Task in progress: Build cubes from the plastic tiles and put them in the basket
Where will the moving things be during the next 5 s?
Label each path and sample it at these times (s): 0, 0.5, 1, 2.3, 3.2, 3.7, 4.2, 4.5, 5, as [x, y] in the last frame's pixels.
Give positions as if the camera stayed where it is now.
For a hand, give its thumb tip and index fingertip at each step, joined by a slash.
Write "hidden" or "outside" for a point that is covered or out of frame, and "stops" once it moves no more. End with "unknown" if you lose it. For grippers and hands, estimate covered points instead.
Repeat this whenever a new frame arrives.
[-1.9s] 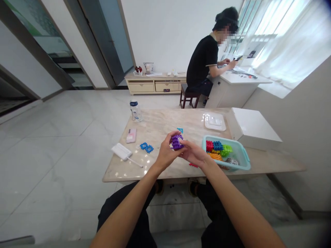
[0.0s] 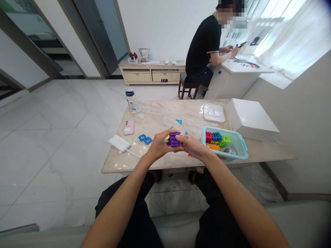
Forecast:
purple tile block with white center: [175, 139] [177, 142] [175, 141] [179, 136] [175, 142] [175, 143] [179, 134] [176, 135] [175, 135]
left hand: [183, 149]/[179, 133] [184, 150]/[182, 134] [182, 150]/[179, 134] [180, 145]/[176, 125] [180, 154]/[179, 138] [182, 153]/[180, 137] [182, 141]/[177, 130] [180, 138]/[177, 133] [180, 139]/[176, 134]
right hand: [176, 137]/[172, 142] [174, 137]/[172, 144] [172, 141]/[171, 146] [172, 144]/[176, 131] [172, 152]/[172, 140] [171, 152]/[172, 142] [178, 138]/[177, 128] [174, 138]/[173, 126] [174, 137]/[173, 127]

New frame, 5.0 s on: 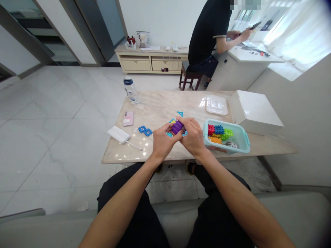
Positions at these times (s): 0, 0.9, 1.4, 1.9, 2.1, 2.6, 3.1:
purple tile block with white center: [177, 127] [176, 124] [178, 124] [179, 125] [179, 126] [177, 138] [177, 144]
left hand: [182, 131]/[178, 126] [179, 125]/[176, 122] [179, 125]/[177, 122] [180, 130]/[178, 123] [180, 132]/[178, 124] [181, 141]/[177, 136] [166, 132]/[163, 127]
right hand: [176, 129]/[175, 118] [175, 133]/[179, 117] [176, 130]/[179, 119] [183, 129]/[181, 118] [183, 130]/[181, 120] [178, 141]/[176, 138] [177, 145]/[183, 147]

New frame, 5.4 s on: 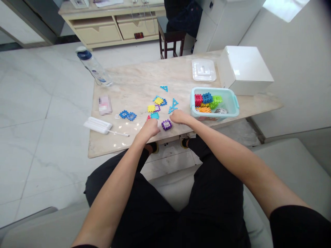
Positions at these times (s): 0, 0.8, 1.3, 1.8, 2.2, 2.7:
purple square frame tile: [157, 108] [157, 108] [158, 112] [159, 105] [167, 105] [162, 106]
small white insert tile: hidden hidden hidden [147, 107] [167, 105] [161, 106]
left hand: [159, 130]/[159, 129] [132, 121]/[140, 120] [140, 123]/[142, 123] [151, 110]/[149, 106] [167, 104]/[165, 107] [161, 105]/[159, 105]
right hand: [170, 118]/[170, 118] [157, 112]/[152, 109] [160, 115]/[156, 109] [159, 107]/[157, 104] [171, 99]/[169, 100] [159, 112]/[162, 105]

